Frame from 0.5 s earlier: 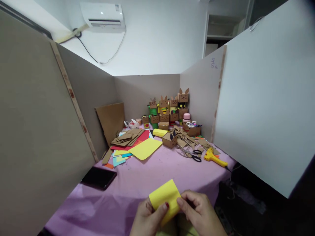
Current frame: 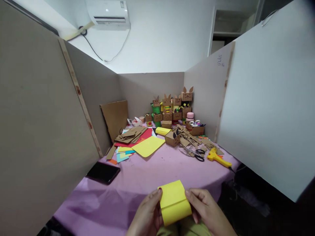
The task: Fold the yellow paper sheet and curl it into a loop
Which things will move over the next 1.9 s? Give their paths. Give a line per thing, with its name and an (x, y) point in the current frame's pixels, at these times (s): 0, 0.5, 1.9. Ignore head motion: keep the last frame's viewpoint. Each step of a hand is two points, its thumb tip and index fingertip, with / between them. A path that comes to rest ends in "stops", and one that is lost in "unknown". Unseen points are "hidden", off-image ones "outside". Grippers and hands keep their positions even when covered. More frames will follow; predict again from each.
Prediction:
yellow folded paper loop: (174, 203) (176, 205) (170, 208)
left hand: (166, 186)/(173, 185) (166, 192)/(174, 188) (164, 193)/(178, 196)
right hand: (184, 189)/(188, 209) (184, 190)/(186, 210) (186, 229)/(178, 224)

